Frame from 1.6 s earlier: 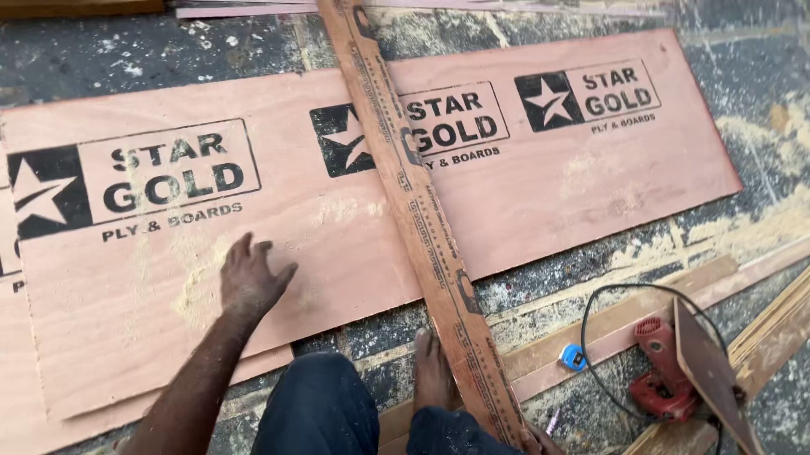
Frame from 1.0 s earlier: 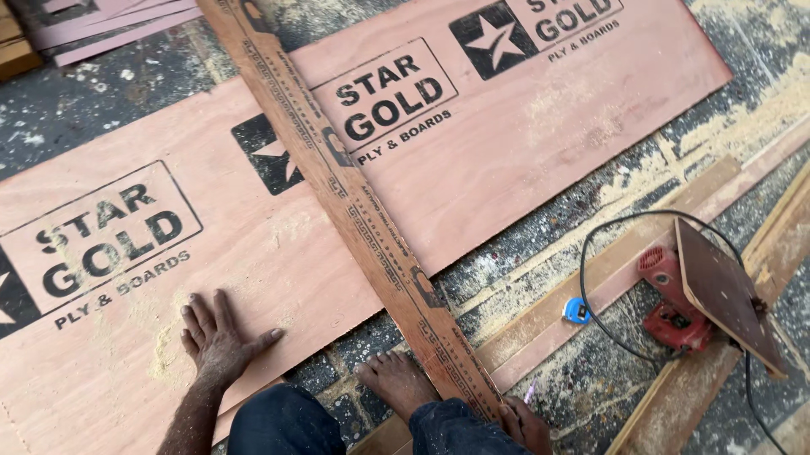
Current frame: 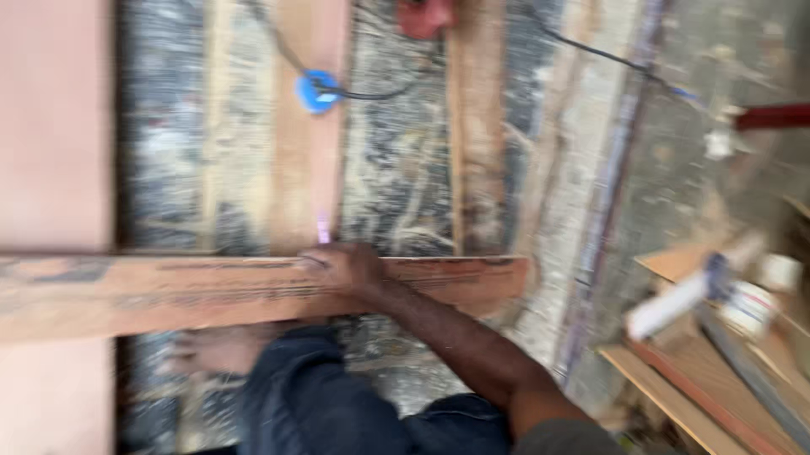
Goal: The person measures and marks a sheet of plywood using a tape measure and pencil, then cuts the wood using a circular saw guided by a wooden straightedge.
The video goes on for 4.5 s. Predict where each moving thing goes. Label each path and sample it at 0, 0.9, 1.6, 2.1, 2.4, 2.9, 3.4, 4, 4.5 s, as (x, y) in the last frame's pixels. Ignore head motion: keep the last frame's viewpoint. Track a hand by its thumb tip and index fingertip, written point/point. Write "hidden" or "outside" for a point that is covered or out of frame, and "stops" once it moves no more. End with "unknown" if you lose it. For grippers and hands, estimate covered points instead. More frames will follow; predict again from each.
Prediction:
long printed wooden straightedge: (114, 296) outside outside outside outside outside outside outside outside
pink pencil: (324, 230) (253, 271) (244, 291) (251, 300) (255, 304) stops
left hand: (161, 371)/(50, 390) outside outside outside outside outside outside outside outside
right hand: (306, 268)/(307, 253) (233, 327)/(225, 276) (233, 350)/(216, 286) (226, 369)/(218, 294) (231, 370)/(220, 300) (237, 369)/(227, 303) (234, 374)/(224, 306) (243, 369)/(229, 306) (244, 368)/(229, 308)

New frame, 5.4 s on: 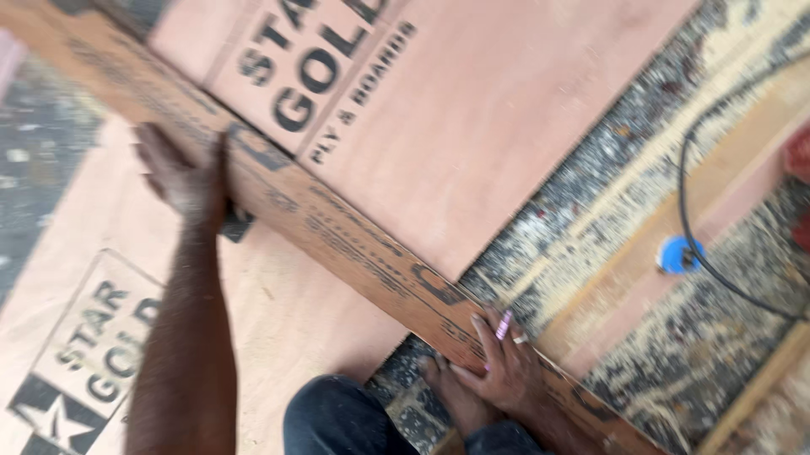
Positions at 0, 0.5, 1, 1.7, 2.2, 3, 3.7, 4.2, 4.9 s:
long printed wooden straightedge: (286, 197) (288, 186) (292, 189) (291, 191) (292, 197) (299, 197) (306, 187) (312, 190) (307, 196)
pink pencil: (502, 327) (503, 322) (502, 325) (511, 323) (514, 322) (524, 324) (520, 323) (521, 331) (528, 331)
left hand: (225, 137)/(141, 124) (228, 127)/(146, 118) (226, 133)/(147, 123) (228, 135)/(150, 128) (230, 147)/(151, 139) (228, 158)/(158, 147) (242, 123)/(173, 123) (253, 105)/(182, 113) (248, 109)/(189, 120)
right hand: (455, 368)/(477, 311) (454, 363)/(479, 308) (453, 362)/(478, 307) (460, 363)/(483, 306) (465, 362)/(486, 308) (481, 364)/(499, 310) (469, 362)/(495, 308) (467, 369)/(489, 314) (472, 366)/(497, 311)

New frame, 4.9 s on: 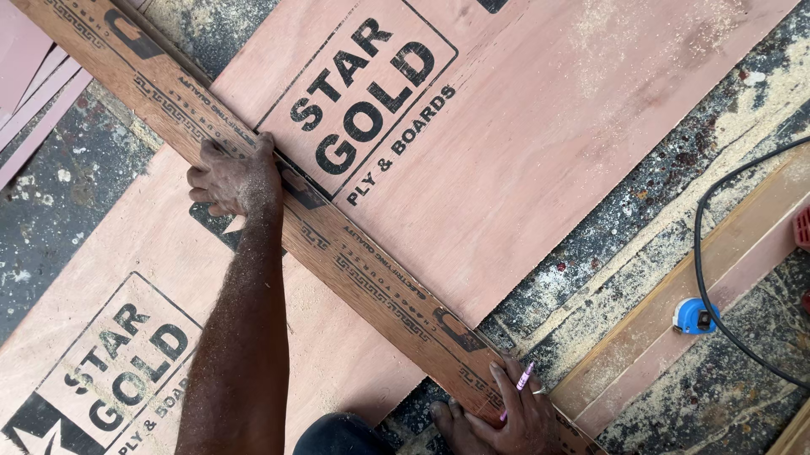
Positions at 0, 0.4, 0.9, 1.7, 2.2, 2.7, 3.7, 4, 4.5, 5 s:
long printed wooden straightedge: (319, 230) (321, 227) (313, 240) (340, 251) (389, 281) (353, 257) (338, 272) (333, 258) (338, 254) (321, 249)
red circular saw with wooden base: (802, 230) (802, 230) (802, 230) (802, 230) (802, 230) outside (578, 400) (368, 379) (385, 365) (401, 397)
pink pencil: (521, 380) (528, 376) (534, 385) (542, 380) (766, 389) outside stops
left hand: (270, 141)/(209, 145) (267, 140)/(206, 145) (252, 161)/(195, 167) (370, 243)/(299, 202) (414, 291)/(341, 225) (428, 294)/(356, 225) (435, 351)/(372, 270) (413, 323)/(375, 272) (404, 316)/(378, 274) (407, 311)/(362, 266)
right hand: (468, 416)/(497, 361) (469, 414)/(499, 361) (484, 422)/(507, 367) (491, 422)/(514, 365) (762, 412)/(768, 387) outside (779, 407)/(795, 331) (566, 364)/(570, 328) (550, 352)/(559, 325) (569, 381)/(565, 314)

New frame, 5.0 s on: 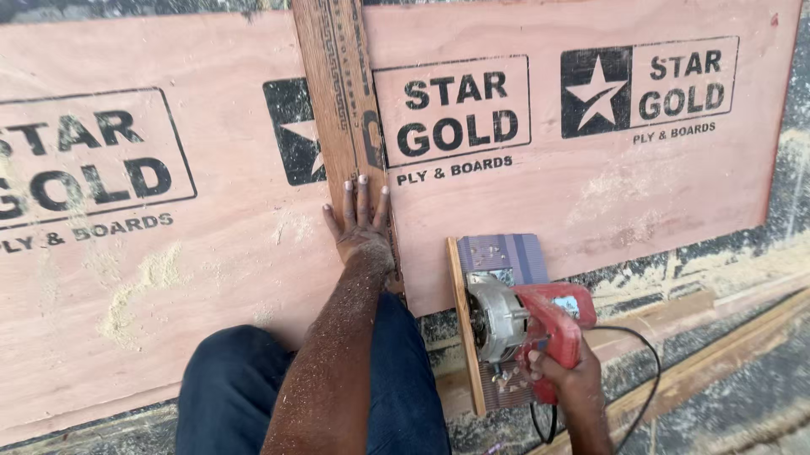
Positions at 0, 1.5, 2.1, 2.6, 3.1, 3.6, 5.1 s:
long printed wooden straightedge: (349, 133) (420, 124) (404, 126) (391, 127) (384, 116) (366, 113) (330, 128)
red circular saw with wooden base: (519, 322) (479, 303) (477, 295) (473, 298) (468, 289) (457, 270) (439, 185)
left hand: (387, 246)/(383, 182) (337, 107)/(339, 15) unknown
right hand: (533, 358)/(547, 316) (474, 378)/(479, 353) (475, 376)/(476, 356) (469, 372)/(472, 350) (462, 361)/(464, 343) (454, 341)/(460, 327) (451, 246)/(455, 235)

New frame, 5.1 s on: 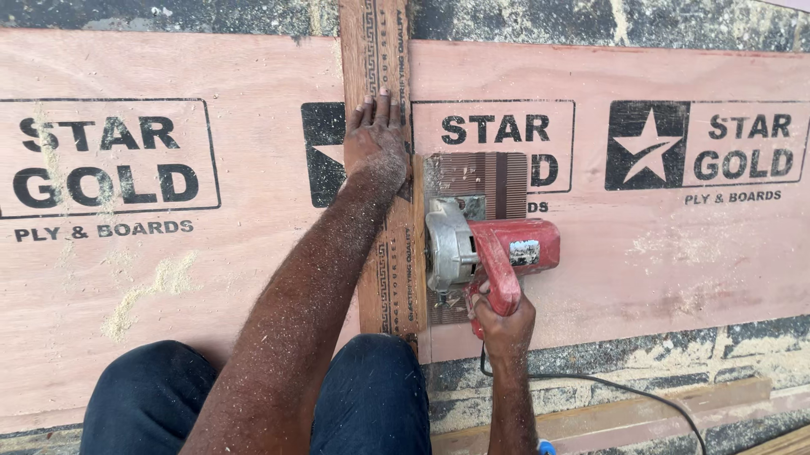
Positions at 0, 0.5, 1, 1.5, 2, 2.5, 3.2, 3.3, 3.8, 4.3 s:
long printed wooden straightedge: (386, 190) (387, 167) (391, 154) (396, 136) (422, 149) (631, 390) outside stops
red circular saw with wooden base: (481, 246) (491, 178) (501, 101) (504, 40) (558, 140) (669, 359) (628, 452) outside outside (665, 420)
left hand: (400, 141)/(393, 99) (413, 148)/(402, 101) (418, 127)/(415, 95) (418, 135)/(417, 96) (427, 124)/(434, 90) (386, 169)/(387, 91) (253, 376)/(252, 343) (274, 396)/(278, 365) (255, 373)/(269, 340) (172, 346)/(128, 309)
right hand: (479, 300)/(484, 289) (487, 227)/(494, 215) (502, 142)/(503, 129) (506, 63)/(515, 46) (583, 188)/(601, 155) (672, 436)/(666, 430) outside outside outside (472, 399)/(467, 391)

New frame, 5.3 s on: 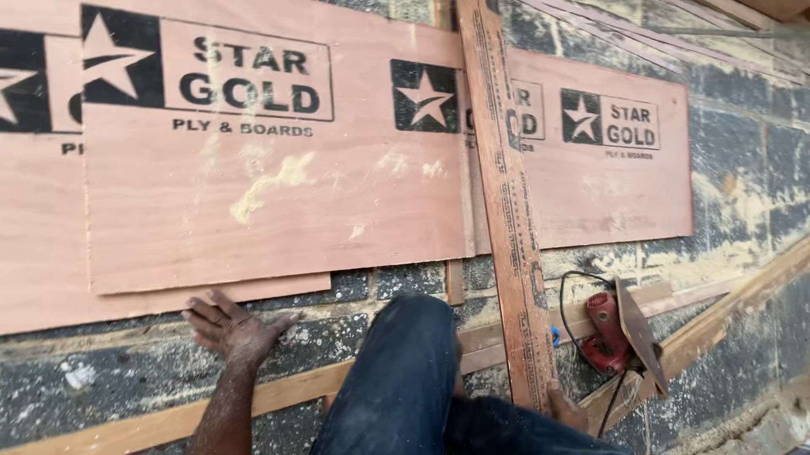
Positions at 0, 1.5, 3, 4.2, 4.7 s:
long printed wooden straightedge: (506, 196) (562, 189) (559, 214) (780, 354) (729, 438)
pink Star Gold plywood sheet: (285, 145) (381, 188) (275, 178) hidden hidden
left hand: (292, 319)/(207, 295) (275, 295)/(224, 287) (386, 250)/(360, 234) (462, 274)/(444, 265) (459, 278)/(444, 269)
right hand: (499, 343)/(500, 349) (483, 235)/(493, 237) (517, 293)/(547, 277) (691, 413)/(748, 417) outside

